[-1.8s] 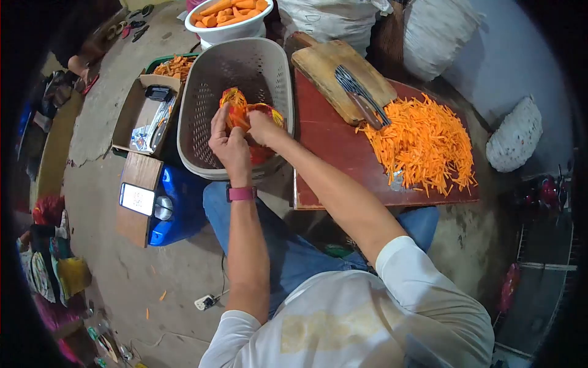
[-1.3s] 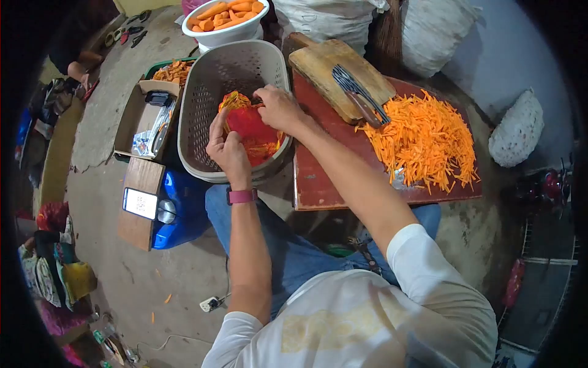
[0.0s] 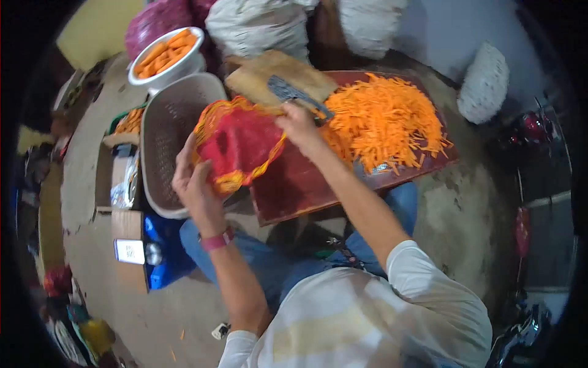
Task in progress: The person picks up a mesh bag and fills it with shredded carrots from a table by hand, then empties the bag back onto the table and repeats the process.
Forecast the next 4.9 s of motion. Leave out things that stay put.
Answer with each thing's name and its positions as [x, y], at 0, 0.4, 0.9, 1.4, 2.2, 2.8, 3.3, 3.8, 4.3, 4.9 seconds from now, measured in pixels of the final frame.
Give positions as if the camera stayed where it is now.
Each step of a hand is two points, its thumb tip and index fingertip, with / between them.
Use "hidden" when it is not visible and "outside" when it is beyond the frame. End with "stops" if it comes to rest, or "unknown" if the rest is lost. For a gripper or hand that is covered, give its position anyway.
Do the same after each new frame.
red mesh bag with yellow rim: [241, 144] [235, 135] [237, 138] [213, 139] [222, 129] [189, 148] [201, 137] [214, 131] [214, 134] [208, 134]
handful of shredded carrots: hidden hidden hidden [386, 128] [351, 81] [190, 138] hidden hidden hidden hidden
handful of shredded carrots: hidden hidden hidden hidden hidden hidden hidden hidden [392, 114] [415, 107]
left hand: [208, 164]/[196, 136] [217, 163]/[208, 131] [219, 164]/[209, 132] [182, 167]/[181, 133] [210, 153]/[193, 124] [183, 159]/[160, 135] [187, 157]/[167, 131] [196, 159]/[183, 130] [197, 159]/[183, 131] [199, 164]/[182, 128]
right hand: [273, 118]/[267, 109] [355, 132]/[371, 108] [368, 137]/[387, 116] [382, 131]/[389, 117] [362, 75]/[350, 64] [200, 145]/[184, 133] [294, 112]/[290, 105] [384, 103]/[396, 88] [389, 122]/[396, 104] [410, 104]/[413, 102]

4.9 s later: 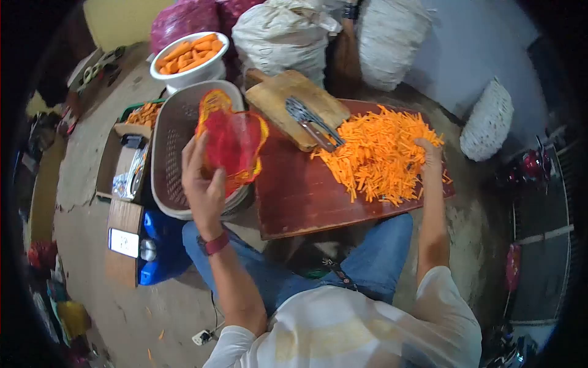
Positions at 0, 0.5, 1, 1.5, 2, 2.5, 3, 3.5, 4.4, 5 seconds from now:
red mesh bag with yellow rim: [230, 143] [223, 143] [221, 150] [224, 145] [225, 145] [228, 145] [226, 146] [226, 146] [226, 145] [216, 158]
handful of shredded carrots: [420, 143] [267, 123] hidden hidden hidden hidden hidden hidden hidden hidden
handful of shredded carrots: hidden hidden hidden hidden hidden hidden hidden [382, 151] [349, 112] hidden
left hand: [217, 170]/[207, 132] [220, 169]/[208, 131] [211, 169]/[197, 132] [213, 167]/[195, 132] [208, 168]/[194, 135] [211, 167]/[200, 135] [210, 165]/[198, 136] [211, 167]/[199, 136] [216, 172]/[206, 134] [206, 170]/[193, 136]
right hand: [416, 139]/[419, 138] [263, 128]/[254, 104] [224, 139]/[225, 139] [259, 175]/[251, 158] [387, 145]/[400, 131] [370, 130]/[381, 117] [375, 162]/[383, 134] [380, 160]/[385, 141] [352, 117]/[346, 94] [225, 157]/[218, 149]

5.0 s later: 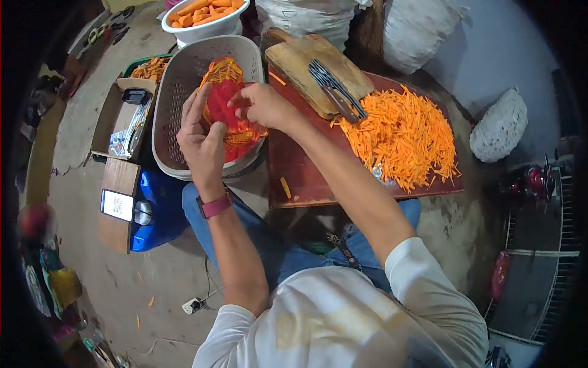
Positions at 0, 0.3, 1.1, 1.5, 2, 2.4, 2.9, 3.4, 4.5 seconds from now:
red mesh bag with yellow rim: [231, 112] [235, 108] [232, 108] [234, 110] [227, 116] [227, 115] [231, 113] [250, 101] [272, 122]
carrot strip: [285, 188] [285, 188] [288, 176] [296, 132] hidden hidden hidden hidden hidden
carrot strip: [277, 78] [277, 78] [277, 78] [277, 78] [277, 78] [269, 80] [238, 84] hidden hidden
left hand: [218, 125]/[208, 85] [215, 125]/[204, 85] [213, 128]/[204, 89] [214, 132]/[211, 92] [197, 138]/[196, 103] [198, 144]/[199, 107] [208, 135]/[206, 100] [214, 136]/[208, 97] [228, 121]/[211, 97]
right hand: [239, 114]/[232, 105] [277, 130]/[279, 128] [297, 187]/[293, 174] [296, 139]/[289, 129] [282, 90]/[283, 90] [283, 88]/[284, 90] [260, 93]/[265, 91] [312, 66]/[308, 68] [336, 94]/[316, 90]

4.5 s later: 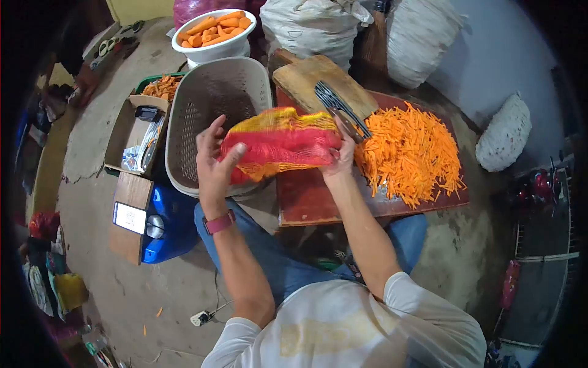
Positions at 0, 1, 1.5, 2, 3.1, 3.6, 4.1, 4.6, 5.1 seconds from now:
red mesh bag with yellow rim: [280, 144] [269, 138] [260, 143] [290, 140] [297, 143] [299, 143] [287, 136] [288, 129] [260, 130]
handful of shredded carrots: hidden hidden hidden hidden hidden hidden [392, 137] [421, 120] [268, 121]
left hand: [239, 144]/[222, 121] [257, 166]/[267, 145] [275, 148]/[272, 122] [260, 158]/[258, 111] [268, 157]/[277, 127] [270, 158]/[276, 128] [257, 156]/[259, 120] [267, 154]/[261, 112] [255, 147]/[245, 105]
right hand: [341, 116]/[322, 113] [305, 97]/[298, 92] [342, 100]/[323, 94] [333, 106]/[320, 98] [374, 143]/[381, 121] [373, 158]/[379, 125] [390, 144]/[395, 127] [415, 126]/[417, 113] [260, 123]/[260, 100]

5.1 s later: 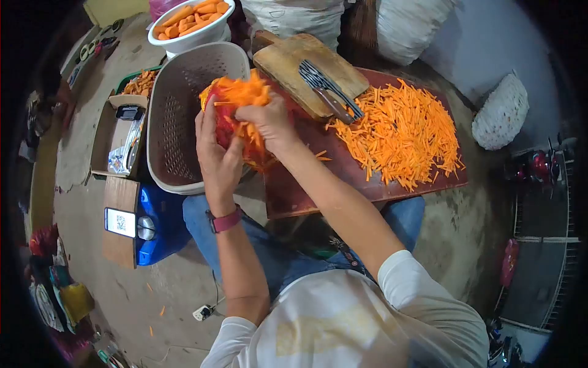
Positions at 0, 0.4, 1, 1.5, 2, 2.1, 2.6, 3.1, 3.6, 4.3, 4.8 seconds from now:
red mesh bag with yellow rim: [237, 120] [230, 118] [241, 115] [247, 112] [257, 111] [259, 110] [251, 113] [253, 114] [242, 109] [242, 114] [246, 113]
handful of shredded carrots: [246, 109] [229, 126] hidden hidden hidden hidden hidden hidden hidden hidden hidden
handful of shredded carrots: hidden hidden hidden hidden hidden hidden [411, 126] [365, 85] [225, 102] hidden hidden
left hand: [234, 139]/[218, 95] [217, 142]/[197, 98] [223, 140]/[208, 99] [228, 141]/[216, 101] [240, 141]/[229, 100] [242, 141]/[232, 100] [232, 143]/[220, 101] [236, 143]/[228, 98] [228, 142]/[215, 97] [229, 141]/[217, 101] [234, 142]/[224, 103]
right hand: [237, 112]/[237, 87] [224, 115]/[219, 96] [317, 167]/[312, 154] [406, 158]/[423, 144] [390, 148]/[407, 132] [391, 145]/[405, 131] [410, 128]/[415, 119] [368, 80]/[364, 70] [227, 116]/[223, 104] [316, 158]/[314, 149] [314, 144]/[312, 140]

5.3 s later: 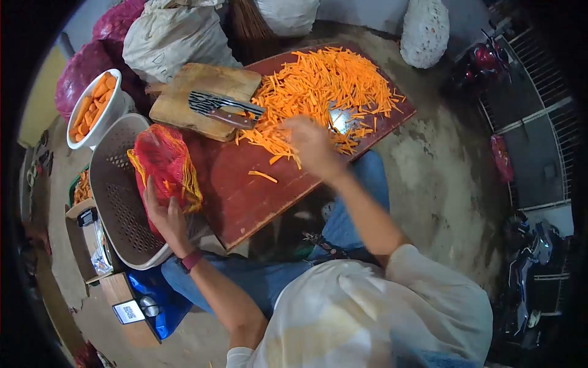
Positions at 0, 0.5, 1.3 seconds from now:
red mesh bag with yellow rim: [165, 170] [168, 164] [156, 147]
left hand: [170, 198]/[151, 175] [172, 192]/[157, 171] [163, 166]/[153, 153]
right hand: [291, 138]/[285, 127] [389, 119]/[385, 116] [390, 126]/[385, 130]

